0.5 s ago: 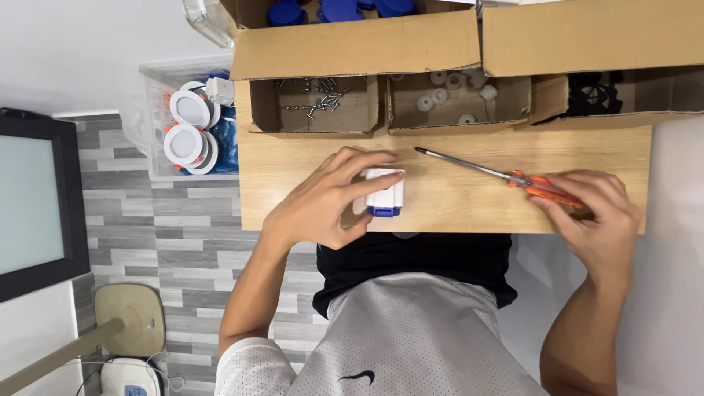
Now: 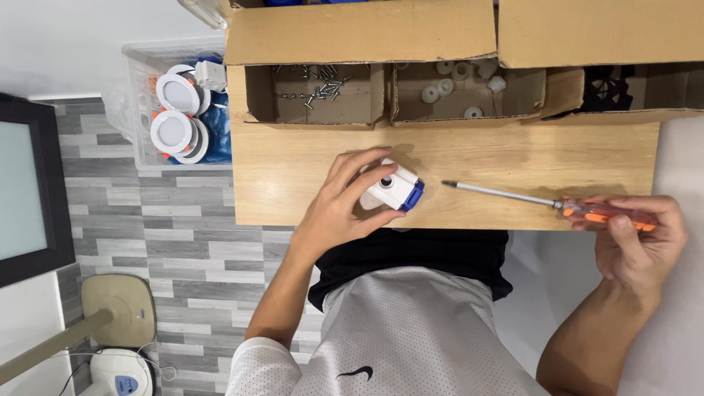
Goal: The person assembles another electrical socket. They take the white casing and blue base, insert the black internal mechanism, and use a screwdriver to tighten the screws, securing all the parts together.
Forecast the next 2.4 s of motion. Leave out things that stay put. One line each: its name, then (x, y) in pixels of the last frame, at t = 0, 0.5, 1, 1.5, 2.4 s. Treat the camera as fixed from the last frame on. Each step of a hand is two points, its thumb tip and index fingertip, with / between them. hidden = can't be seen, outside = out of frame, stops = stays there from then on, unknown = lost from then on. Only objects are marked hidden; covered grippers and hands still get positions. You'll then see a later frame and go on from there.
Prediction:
white and blue electrical socket: (395, 185) (409, 175) stops
orange-handled screwdriver: (554, 204) (534, 207) (528, 208) stops
left hand: (404, 210)/(395, 168) (423, 200)/(407, 158) (423, 204)/(405, 162) stops
right hand: (615, 217)/(618, 205) (594, 214)/(597, 205) (592, 211)/(580, 215) (563, 228)/(577, 216) (583, 216)/(566, 201)

